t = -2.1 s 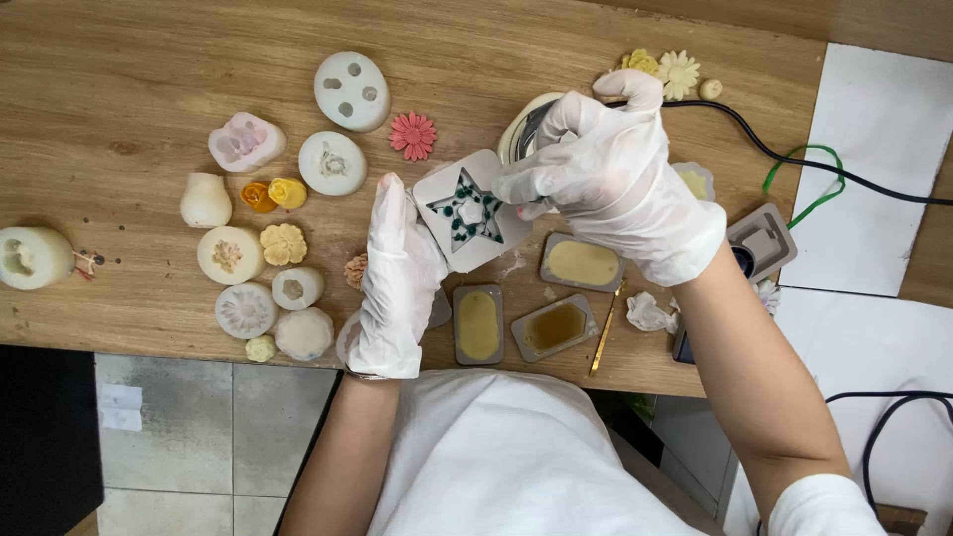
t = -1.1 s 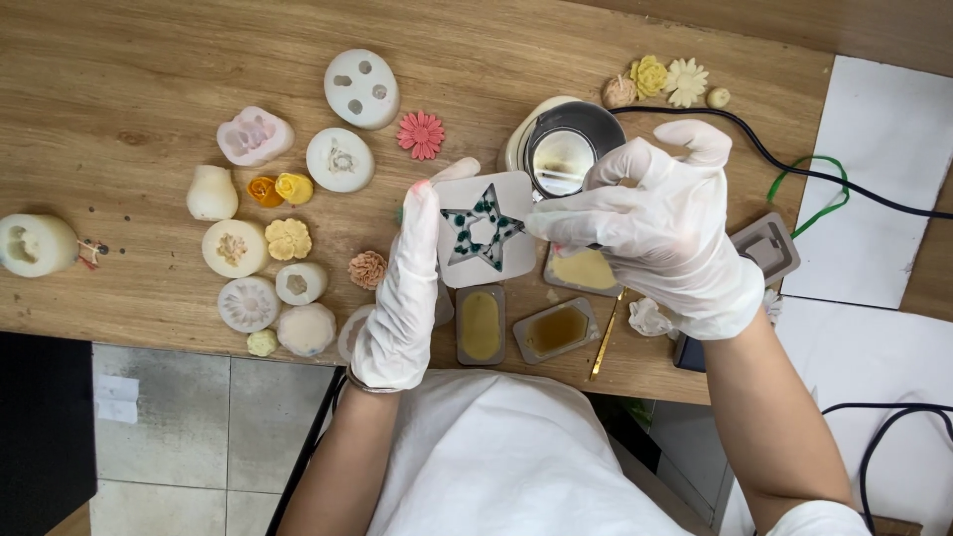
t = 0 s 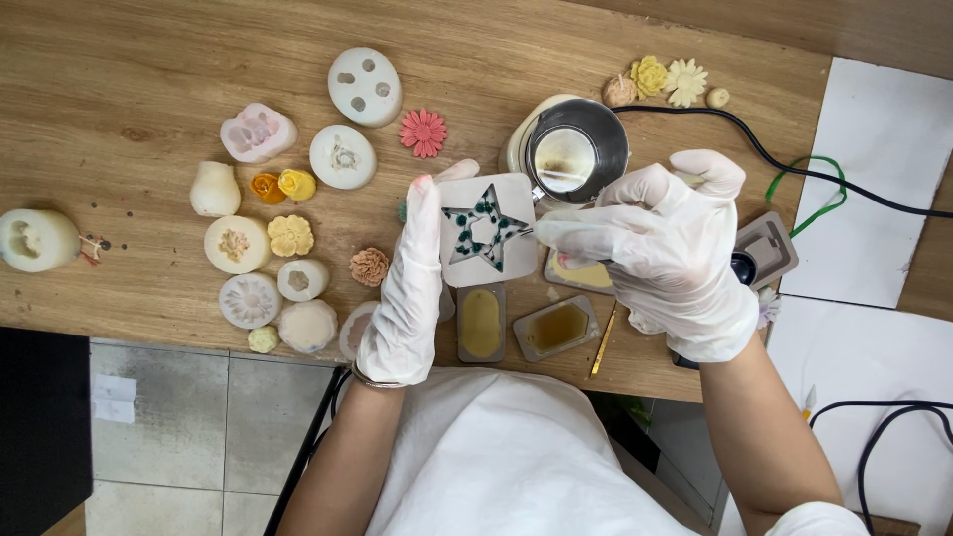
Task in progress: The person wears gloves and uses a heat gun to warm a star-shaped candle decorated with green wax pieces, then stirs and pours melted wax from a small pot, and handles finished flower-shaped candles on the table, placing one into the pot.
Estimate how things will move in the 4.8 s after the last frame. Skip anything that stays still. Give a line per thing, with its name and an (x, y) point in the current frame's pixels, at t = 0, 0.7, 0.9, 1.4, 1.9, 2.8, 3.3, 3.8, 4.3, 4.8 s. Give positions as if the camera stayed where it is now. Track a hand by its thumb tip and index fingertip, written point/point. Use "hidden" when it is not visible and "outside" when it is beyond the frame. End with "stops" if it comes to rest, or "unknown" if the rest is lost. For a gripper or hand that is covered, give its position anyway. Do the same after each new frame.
square gray silicone star mold: (485, 229) (486, 235) (485, 240) (478, 252) (427, 289) (486, 261) (525, 264) (515, 241) (512, 245) (514, 237)
navy handheld blower: (740, 272) (740, 272) (740, 272) (740, 272) (740, 272) (749, 262) (762, 290) (690, 266) (612, 261) (618, 264)
metal tweezers: (536, 231) (538, 222) (535, 241) (536, 259) (631, 265) (579, 248) hidden hidden hidden hidden
left hand: (415, 180)/(472, 163) (413, 184)/(470, 169) (412, 190)/(472, 179) (400, 202)/(465, 185) (340, 243)/(424, 233) (427, 208)/(491, 219) (479, 223)/(525, 207) (463, 206)/(510, 190) (462, 213)/(507, 188) (456, 214)/(469, 180)
right hand: (563, 233)/(548, 232) (568, 243)/(560, 234) (545, 267)/(550, 247) (564, 272)/(566, 275) (638, 241)/(621, 236) (740, 288)/(770, 290) (717, 293)/(764, 268) (640, 295)/(686, 260) (595, 283)/(624, 238) (593, 284)/(639, 249)

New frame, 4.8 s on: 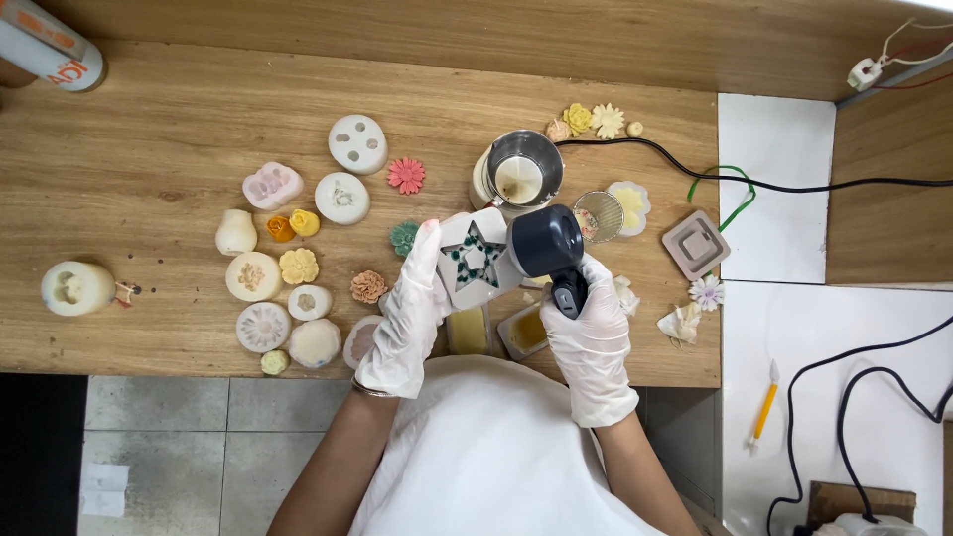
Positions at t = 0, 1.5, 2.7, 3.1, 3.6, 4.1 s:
square gray silicone star mold: (475, 258) (469, 264) (457, 262) (455, 267) (454, 259) (459, 271)
navy handheld blower: (554, 255) (540, 253) (524, 267) (521, 269) (514, 244) (504, 245)
left hand: (424, 237)/(435, 220) (417, 225)/(457, 227) (411, 229)/(467, 230) (416, 226)/(471, 228) (415, 222)/(459, 218) (420, 227)/(455, 226)
right hand: (546, 288)/(575, 251) (513, 284)/(543, 243) (491, 298)/(512, 256) (495, 298)/(524, 253) (506, 275)/(526, 220) (501, 281)/(513, 228)

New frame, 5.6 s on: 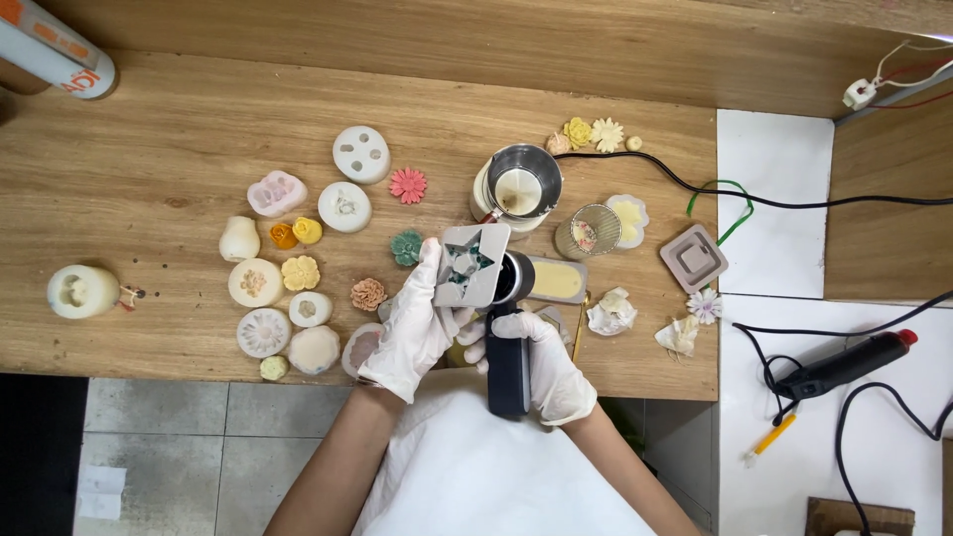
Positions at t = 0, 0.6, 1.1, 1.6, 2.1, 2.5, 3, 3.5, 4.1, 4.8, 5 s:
square gray silicone star mold: (469, 265) (476, 259) (474, 276) (492, 320) (475, 279) (497, 288) (482, 278) (487, 260) (490, 256) (468, 257) (464, 255)
navy handheld blower: (509, 323) (517, 320) (518, 320) (509, 375) (512, 349) (511, 361) (512, 343) (515, 332) (519, 326) (564, 289) (590, 256)
left hand: (427, 246)/(459, 251) (437, 246)/(471, 247) (426, 242)/(483, 256) (449, 259)/(479, 287) (423, 248)/(483, 256) (438, 251)/(487, 252) (478, 292)/(488, 252) (439, 257)/(470, 250) (442, 264)/(468, 245) (435, 261)/(465, 241) (431, 258)/(461, 238)
right hand: (499, 325)/(472, 320) (509, 324)/(489, 312) (509, 327)/(487, 318) (513, 305)/(495, 293) (502, 333)/(482, 313) (505, 335)/(485, 320) (508, 331)/(485, 326) (506, 330)/(489, 326) (513, 327)/(497, 316) (546, 295)/(535, 269) (554, 276)/(570, 257)

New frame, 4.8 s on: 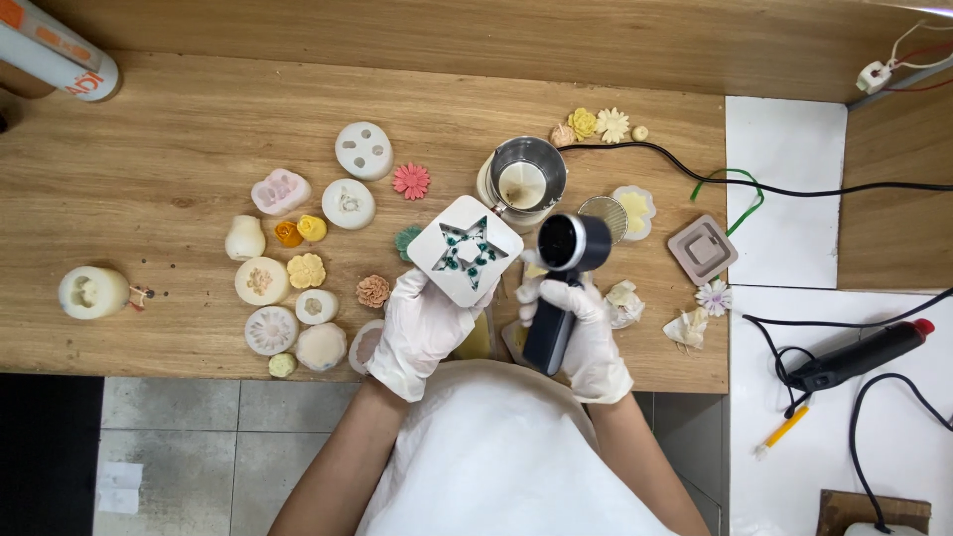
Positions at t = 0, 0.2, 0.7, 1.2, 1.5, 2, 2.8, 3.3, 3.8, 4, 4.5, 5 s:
square gray silicone star mold: (466, 250) (461, 248) (472, 267) (473, 268) (471, 278) (465, 282) (470, 274) (469, 266) (461, 267) (467, 266) (475, 267) (462, 270)
navy handheld blower: (563, 280) (589, 246) (553, 239) (550, 265) (571, 272) (556, 280) (561, 276) (574, 265) (552, 274) (556, 270) (571, 251) (533, 263)
left hand: (433, 255)/(462, 234) (429, 252)/(458, 231) (430, 244)/(472, 238) (424, 247)/(467, 239) (456, 265)/(480, 251) (487, 268)/(479, 251) (493, 270)/(460, 205) (488, 256)/(458, 207) (483, 259)/(448, 204) (468, 250)/(451, 208) (440, 237)/(454, 208) (398, 221)/(463, 210)
right hand: (544, 287)/(533, 261) (553, 267)/(568, 248) (538, 272)/(546, 233) (532, 300)/(544, 259) (542, 298)/(553, 265) (523, 310)/(531, 274) (519, 317)/(527, 275) (534, 303)/(535, 252) (508, 317)/(516, 276) (517, 312)/(525, 273) (535, 283)/(550, 244) (521, 287)/(542, 234)

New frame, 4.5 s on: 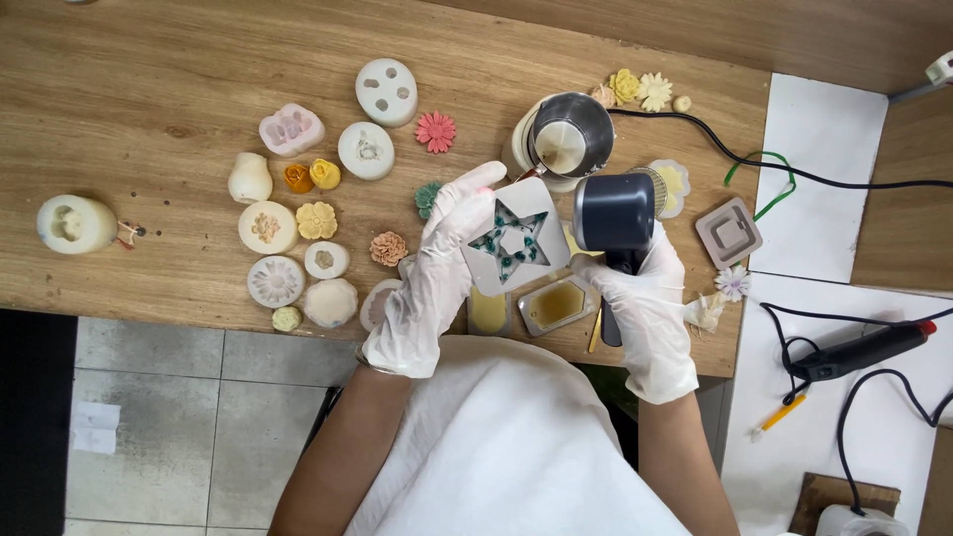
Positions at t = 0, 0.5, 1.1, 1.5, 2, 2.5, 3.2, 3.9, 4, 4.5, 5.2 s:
square gray silicone star mold: (511, 238) (502, 241) (497, 239) (494, 240) (488, 248) (481, 253) (467, 221) (462, 221) (464, 221) (460, 213) (454, 206)
navy handheld blower: (616, 232) (572, 240) (564, 239) (543, 240) (533, 245) (524, 244) (514, 207) (511, 201) (512, 198) (503, 191) (499, 199)
left hand: (478, 202)/(492, 171) (442, 180)/(506, 175) (436, 184)/(497, 182) (448, 180)/(507, 183) (452, 186)/(508, 192) (451, 191)/(504, 202) (450, 143)/(506, 179) (465, 144)/(508, 180) (466, 143)/(511, 178) (463, 137)/(508, 168) (461, 129)/(505, 165)
right hand: (574, 262)/(594, 221) (556, 264)/(585, 210) (556, 269)/(581, 210) (556, 269)/(552, 202) (553, 274)/(540, 211) (540, 277)/(534, 207) (511, 244)/(539, 176) (500, 237)/(537, 172) (507, 242)/(540, 171) (493, 230)/(529, 158) (502, 242)/(527, 169)

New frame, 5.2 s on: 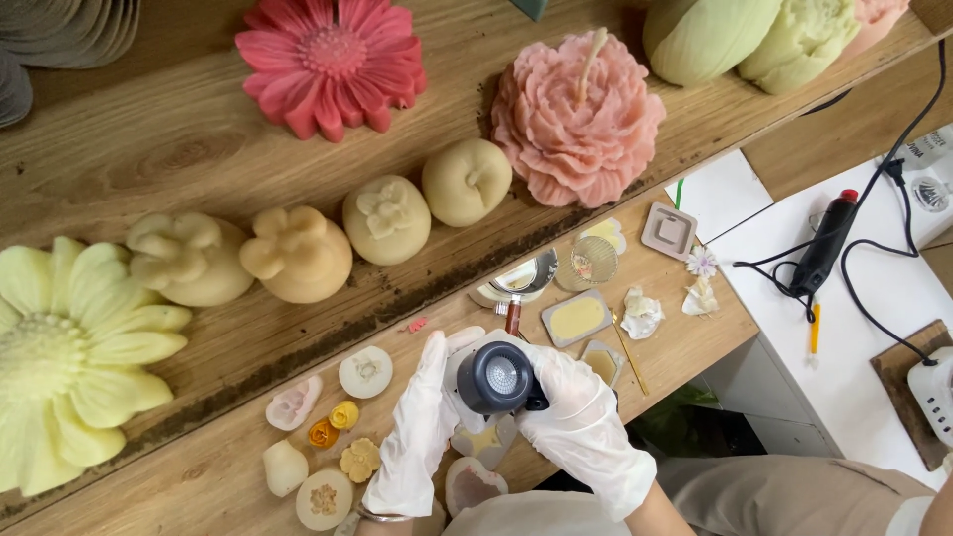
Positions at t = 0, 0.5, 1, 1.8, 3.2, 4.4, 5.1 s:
square gray silicone star mold: (465, 400) (477, 407) (482, 415) (449, 425) (552, 457) (549, 510) (528, 479)
navy handheld blower: (500, 380) (511, 385) (512, 388) (487, 380) (623, 439) (619, 455) (595, 477)
left hand: (434, 341)/(479, 338) (445, 347)/(490, 343) (448, 349)/(494, 343) (405, 358)/(450, 361) (493, 418)/(540, 399) (580, 529)/(570, 470) (565, 495)/(546, 443)
right hand: (524, 410)/(507, 346) (527, 412)/(515, 351) (524, 414)/(517, 354) (487, 416)/(503, 346) (625, 467)/(634, 408) (607, 494)/(617, 440) (596, 500)/(609, 451)

